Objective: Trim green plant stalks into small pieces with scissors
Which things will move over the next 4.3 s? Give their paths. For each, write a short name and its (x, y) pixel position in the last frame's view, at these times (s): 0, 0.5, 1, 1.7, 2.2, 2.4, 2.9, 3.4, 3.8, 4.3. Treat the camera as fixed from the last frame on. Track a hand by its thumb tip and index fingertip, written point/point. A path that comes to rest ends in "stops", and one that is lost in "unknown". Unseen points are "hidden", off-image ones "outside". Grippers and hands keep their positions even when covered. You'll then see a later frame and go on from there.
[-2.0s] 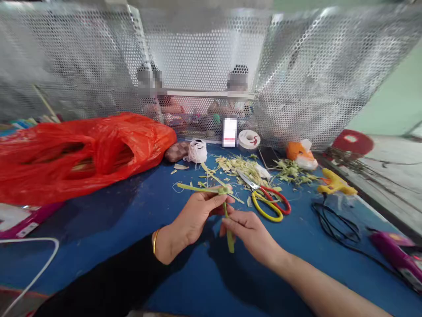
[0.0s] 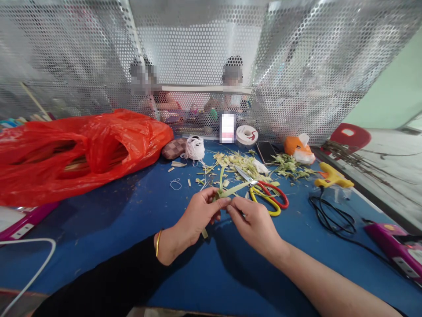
woven green leaf strips: (221, 196) (228, 204) (236, 215) (237, 230) (226, 207) (225, 210) (224, 208) (226, 191) (229, 193) (224, 195)
left hand: (234, 199)/(228, 199) (236, 212)/(235, 205) (242, 234)/(245, 219) (247, 229)/(241, 242) (233, 202)/(233, 211) (236, 209)/(233, 215) (234, 208)/(230, 214) (230, 198)/(233, 195) (234, 199)/(234, 199) (229, 196)/(230, 191)
right hand: (230, 206)/(234, 221) (239, 194)/(240, 187) (240, 191)/(246, 198) (238, 199)/(243, 210) (238, 203)/(239, 207) (237, 200)/(239, 209) (241, 194)/(240, 200) (220, 213)/(215, 212) (218, 208)/(218, 214) (219, 214)/(223, 226)

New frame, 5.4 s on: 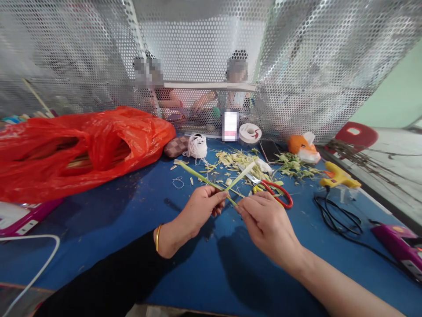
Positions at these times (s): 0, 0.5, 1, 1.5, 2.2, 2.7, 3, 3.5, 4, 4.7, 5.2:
woven green leaf strips: (226, 191) (224, 191) (234, 212) (239, 222) (235, 217) (235, 202) (230, 188) (232, 193) (230, 195) (228, 192) (230, 194)
left hand: (233, 191)/(225, 202) (228, 184)/(230, 194) (241, 213)/(235, 223) (256, 231)/(239, 243) (245, 214)/(243, 225) (240, 200)/(242, 208) (235, 196)/(239, 191) (238, 198)/(241, 198) (236, 198)/(241, 202) (232, 195)/(234, 191) (238, 202)/(237, 196)
right hand: (242, 206)/(245, 222) (240, 202)/(244, 216) (238, 200)/(237, 200) (236, 203)/(242, 215) (239, 198)/(237, 196) (254, 192)/(252, 181) (229, 215)/(224, 214) (225, 208)/(222, 216) (225, 213)/(233, 229) (224, 212)/(233, 229) (244, 190)/(244, 193)

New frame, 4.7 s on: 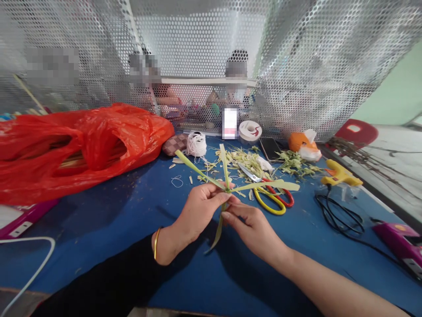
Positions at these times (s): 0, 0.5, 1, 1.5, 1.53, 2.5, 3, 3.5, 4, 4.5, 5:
woven green leaf strips: (228, 191) (231, 194) (226, 191) (225, 190) (226, 190) (232, 206) (237, 215) (239, 222) (241, 216) (239, 225) (229, 188)
left hand: (232, 194)/(234, 191) (238, 202)/(237, 196) (231, 191)/(228, 200) (225, 182)/(229, 197) (226, 183)/(228, 198) (239, 204)/(237, 211) (246, 220)/(241, 232) (249, 229)/(249, 242) (246, 211)/(245, 229) (248, 229)/(241, 235) (230, 188)/(233, 190)
right hand: (224, 212)/(233, 230) (245, 190)/(245, 193) (241, 197)/(242, 205) (243, 193)/(245, 200) (243, 192)/(244, 200) (249, 184)/(260, 210) (234, 205)/(236, 213) (232, 202)/(238, 208) (238, 197)/(242, 205) (233, 205)/(236, 213) (269, 191)/(265, 196)

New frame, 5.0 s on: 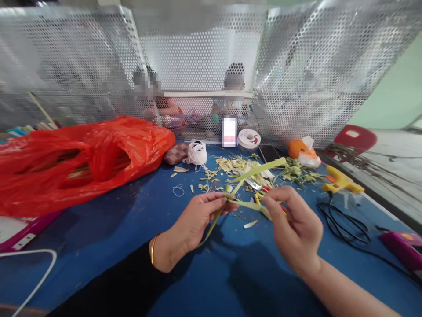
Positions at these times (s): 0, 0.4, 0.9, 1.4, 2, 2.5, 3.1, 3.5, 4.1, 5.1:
woven green leaf strips: (230, 197) (235, 199) (232, 201) (228, 196) (238, 212) (231, 205) (228, 203) (237, 213) (239, 222) (238, 222)
left hand: (231, 197)/(234, 199) (235, 205)/(237, 198) (235, 206)/(236, 202) (229, 203)/(230, 199) (239, 215)/(239, 214) (235, 201)/(232, 209) (233, 207)/(227, 207) (240, 210)/(234, 221) (245, 221)/(244, 232) (244, 220)/(241, 227)
right hand: (269, 200)/(265, 205) (222, 217)/(221, 230) (225, 220)/(233, 238) (231, 222)/(237, 240) (245, 208)/(250, 219) (237, 211)/(244, 224) (236, 206)/(242, 222) (244, 197)/(242, 206) (242, 199)/(243, 212) (240, 198)/(242, 210)

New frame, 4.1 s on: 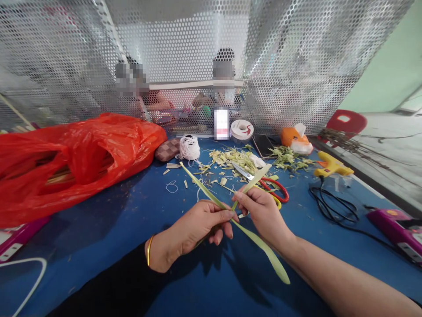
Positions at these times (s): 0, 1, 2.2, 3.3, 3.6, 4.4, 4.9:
woven green leaf strips: (231, 214) (231, 215) (224, 201) (223, 200) (219, 197) (225, 200) (221, 200)
left hand: (237, 213)/(237, 224) (237, 212)/(235, 219) (229, 197)/(226, 200) (228, 200)/(223, 201) (222, 196)/(220, 196) (229, 200)/(227, 199) (227, 197)/(223, 195)
right hand: (233, 192)/(236, 204) (232, 190)/(234, 202) (236, 200)/(236, 211) (235, 199)/(230, 206) (234, 200)/(230, 193) (233, 199)/(231, 205) (226, 205)/(239, 220)

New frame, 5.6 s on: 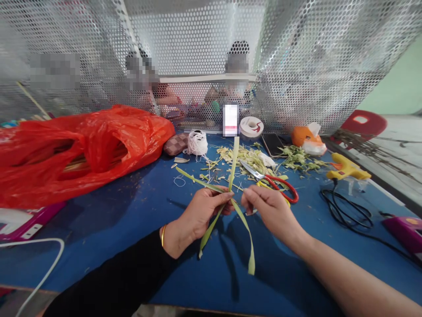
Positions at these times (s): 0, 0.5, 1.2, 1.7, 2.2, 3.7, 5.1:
woven green leaf strips: (229, 195) (233, 198) (233, 200) (235, 200) (235, 202) (233, 197) (228, 200)
left hand: (239, 195)/(232, 195) (238, 198)/(232, 195) (239, 201)/(234, 198) (240, 201)/(235, 197) (243, 205)/(239, 201) (238, 197)/(231, 194) (233, 196)/(228, 193)
right hand: (242, 192)/(243, 207) (235, 197)/(234, 202) (238, 196)/(242, 203) (238, 196)/(244, 204) (238, 198)/(243, 205) (237, 194)/(241, 202) (234, 207)/(244, 221)

